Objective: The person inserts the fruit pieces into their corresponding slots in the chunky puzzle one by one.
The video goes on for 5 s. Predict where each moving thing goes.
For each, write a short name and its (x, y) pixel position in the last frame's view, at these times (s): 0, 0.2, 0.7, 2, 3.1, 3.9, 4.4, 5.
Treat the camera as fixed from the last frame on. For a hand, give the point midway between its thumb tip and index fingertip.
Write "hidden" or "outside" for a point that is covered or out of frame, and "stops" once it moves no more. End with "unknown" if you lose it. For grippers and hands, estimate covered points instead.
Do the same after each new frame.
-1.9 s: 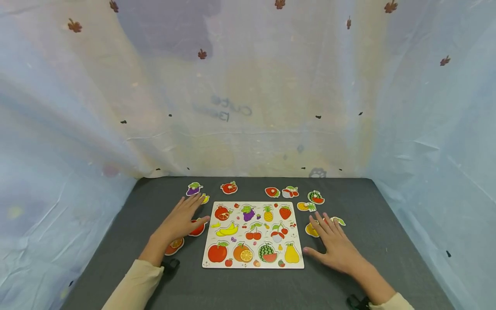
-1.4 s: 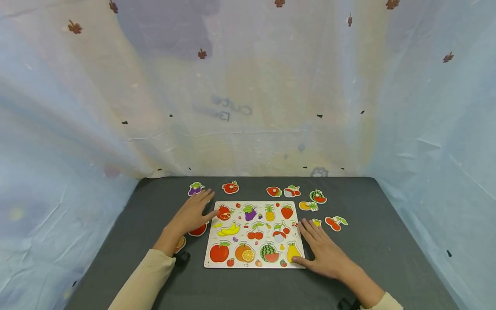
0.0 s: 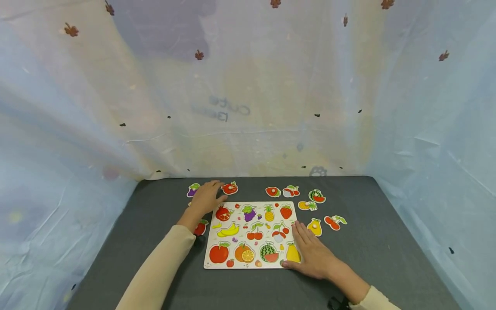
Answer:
red pomegranate puzzle piece: (230, 189) (230, 189) (230, 189) (232, 188) (225, 193) (224, 205) (224, 211) (224, 214)
left hand: (221, 191) (223, 190) (226, 188) (226, 190) (220, 194) (218, 206) (220, 212) (219, 215)

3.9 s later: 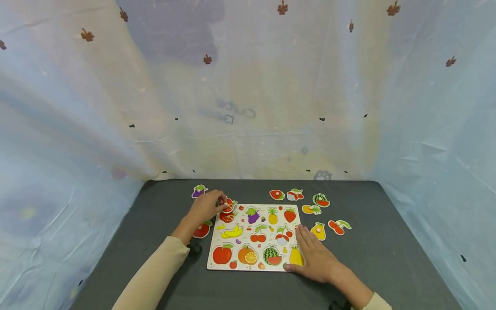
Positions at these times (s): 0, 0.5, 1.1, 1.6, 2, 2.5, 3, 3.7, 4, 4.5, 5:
red pomegranate puzzle piece: (228, 206) (228, 212) stops
left hand: (222, 207) (224, 213) (223, 216) (223, 217) (223, 217) (223, 217) (223, 218) (219, 209) (213, 203) (202, 194) (197, 192)

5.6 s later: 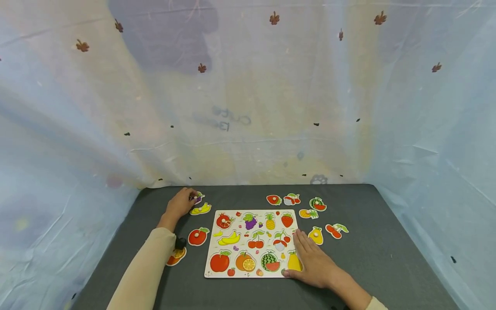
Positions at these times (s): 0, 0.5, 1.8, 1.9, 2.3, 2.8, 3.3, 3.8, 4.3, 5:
purple grapes puzzle piece: (197, 197) (197, 199) (206, 200) (209, 201) (218, 203) (228, 207) (237, 212) (242, 218) (249, 221) (250, 222)
left hand: (192, 198) (192, 199) (203, 201) (205, 201) (214, 203) (224, 208) (234, 213) (240, 217) (246, 220) (248, 222)

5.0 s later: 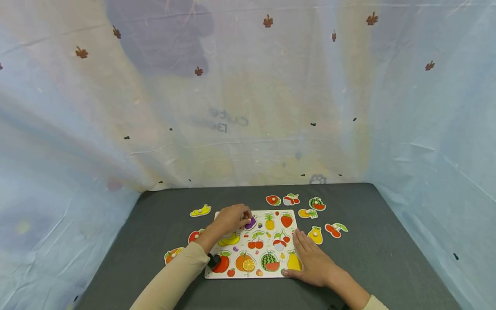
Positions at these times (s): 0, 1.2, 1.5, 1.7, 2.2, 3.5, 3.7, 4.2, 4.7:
left hand: (248, 222) (248, 223) (248, 223) (246, 223) (238, 224) (220, 242) (218, 247) (220, 254) (223, 258)

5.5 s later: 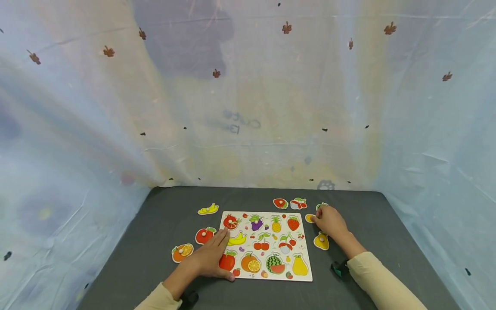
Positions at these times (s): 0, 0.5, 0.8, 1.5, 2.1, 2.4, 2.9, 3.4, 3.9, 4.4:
yellow pineapple puzzle piece: (312, 218) (308, 214) (303, 216) (289, 221) (281, 222) (278, 224) stops
right hand: (312, 220) (309, 216) (302, 218) (288, 221) (279, 223) (276, 224) (273, 225) stops

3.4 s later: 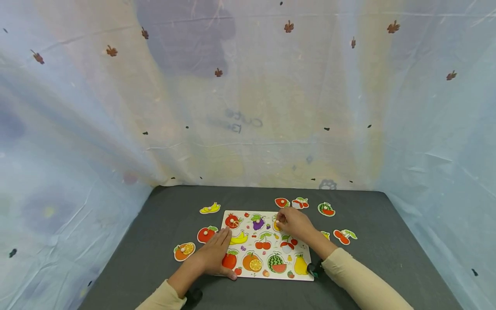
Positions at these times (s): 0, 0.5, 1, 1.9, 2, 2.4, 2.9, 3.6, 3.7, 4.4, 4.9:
right hand: (274, 226) (274, 225) (273, 226) (275, 219) (277, 216) (281, 208) (280, 205) stops

